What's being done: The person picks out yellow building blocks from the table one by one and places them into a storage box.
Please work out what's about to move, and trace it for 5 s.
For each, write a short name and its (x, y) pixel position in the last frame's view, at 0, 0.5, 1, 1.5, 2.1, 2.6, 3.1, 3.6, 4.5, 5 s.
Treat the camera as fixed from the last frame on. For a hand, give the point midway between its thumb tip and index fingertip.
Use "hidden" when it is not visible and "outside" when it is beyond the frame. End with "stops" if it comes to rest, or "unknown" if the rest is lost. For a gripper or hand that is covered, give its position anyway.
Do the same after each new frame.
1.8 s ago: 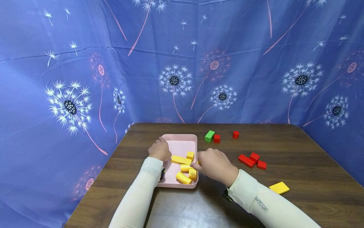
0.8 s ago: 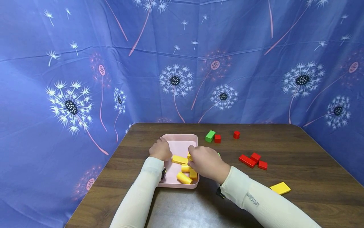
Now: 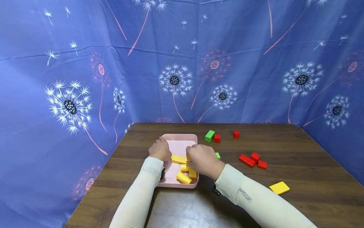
small yellow cube block: (188, 157) (190, 154) (190, 151) (191, 147) (191, 146) (191, 146) (191, 149) hidden hidden hidden
right hand: (193, 163) (194, 160) (196, 154) (196, 150) (197, 149) (198, 148) (198, 149) (197, 149) (196, 152) (195, 152)

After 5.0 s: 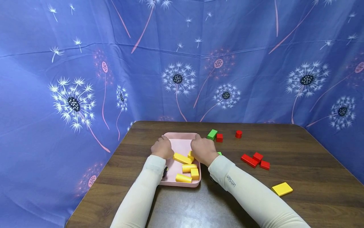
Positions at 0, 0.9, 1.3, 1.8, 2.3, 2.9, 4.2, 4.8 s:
right hand: (197, 152) (197, 152) (197, 153) (196, 153) (196, 153) (197, 153) (202, 152) (203, 158)

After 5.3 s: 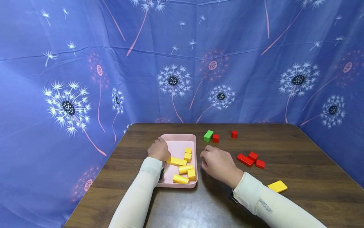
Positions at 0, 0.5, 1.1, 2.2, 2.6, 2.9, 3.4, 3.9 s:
right hand: (206, 163) (211, 169) (219, 176) (231, 179) (238, 182) (242, 183) (249, 186) (258, 188)

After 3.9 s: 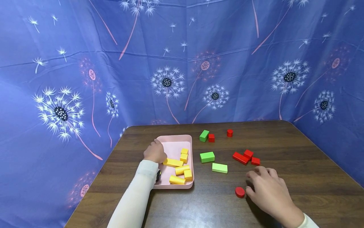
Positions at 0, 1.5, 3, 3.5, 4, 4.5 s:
flat yellow rectangular block: hidden hidden (257, 186) (251, 181) (245, 176) (229, 171)
right hand: (253, 185) (259, 188) (260, 188) (256, 183) (248, 182) (233, 177)

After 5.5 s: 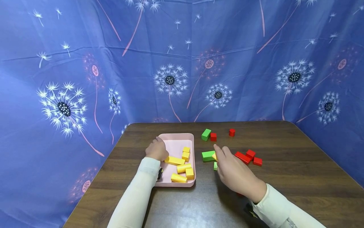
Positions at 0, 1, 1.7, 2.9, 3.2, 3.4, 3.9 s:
flat yellow rectangular block: (215, 157) (200, 153) (189, 157) (176, 166) (173, 167) (170, 169) (168, 171)
right hand: (220, 156) (202, 157) (194, 164) (182, 171) (181, 170) (181, 171) (179, 172)

